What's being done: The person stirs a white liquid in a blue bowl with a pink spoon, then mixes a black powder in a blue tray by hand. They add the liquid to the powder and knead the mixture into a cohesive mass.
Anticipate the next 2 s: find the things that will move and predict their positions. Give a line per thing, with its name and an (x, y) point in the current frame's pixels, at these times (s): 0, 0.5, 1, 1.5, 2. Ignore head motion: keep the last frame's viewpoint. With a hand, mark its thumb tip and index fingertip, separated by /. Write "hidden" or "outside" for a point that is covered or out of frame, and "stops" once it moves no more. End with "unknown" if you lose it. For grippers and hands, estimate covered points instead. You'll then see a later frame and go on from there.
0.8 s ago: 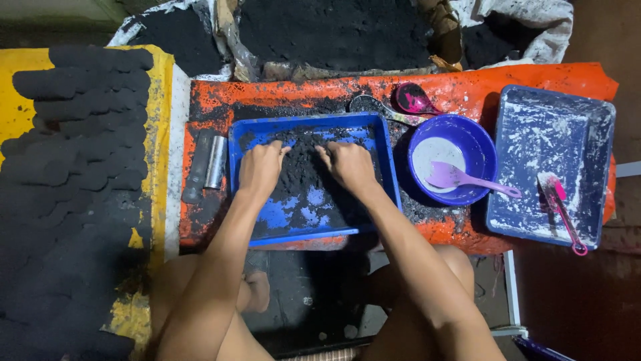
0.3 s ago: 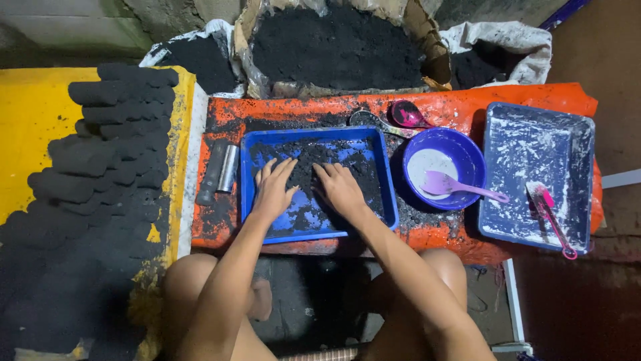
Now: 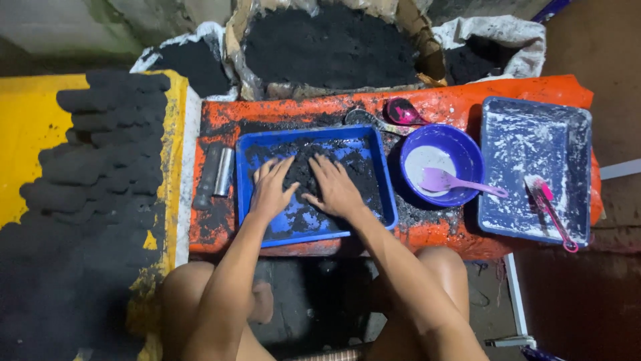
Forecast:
black powder mixture: (303, 178) (301, 174) (305, 175) (315, 174) (321, 174)
left hand: (296, 185)/(293, 158) (299, 178)/(299, 155) (299, 178)/(298, 158) (300, 181)/(297, 168) (317, 188)/(307, 158)
right hand: (304, 196)/(309, 160) (303, 186)/(306, 153) (311, 183)/(307, 156) (331, 169)/(332, 163) (349, 135)/(358, 159)

